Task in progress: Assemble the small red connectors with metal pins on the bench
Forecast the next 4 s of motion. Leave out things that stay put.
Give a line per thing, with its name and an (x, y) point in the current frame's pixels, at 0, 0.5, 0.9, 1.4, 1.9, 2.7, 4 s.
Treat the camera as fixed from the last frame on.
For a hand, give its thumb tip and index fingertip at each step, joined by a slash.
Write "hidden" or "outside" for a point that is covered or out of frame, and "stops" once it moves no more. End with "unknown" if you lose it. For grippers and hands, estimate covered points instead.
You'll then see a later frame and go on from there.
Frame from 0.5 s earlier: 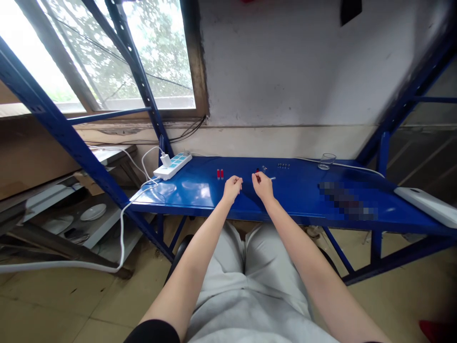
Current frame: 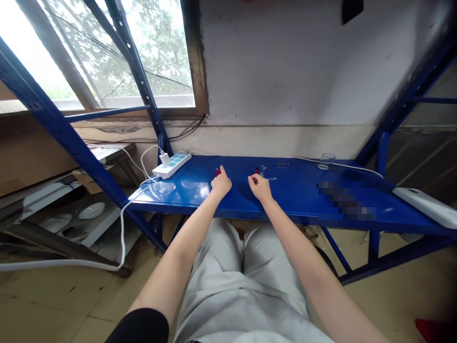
small red connector: (228, 175) (234, 177) (240, 179) (240, 181) (239, 179) (243, 181) (254, 176)
left hand: (229, 179)/(222, 167) (228, 176)/(229, 172) (238, 175)/(240, 175) (237, 176)/(239, 177) (235, 175)/(237, 176) (243, 177)/(242, 179) (235, 176)/(236, 179)

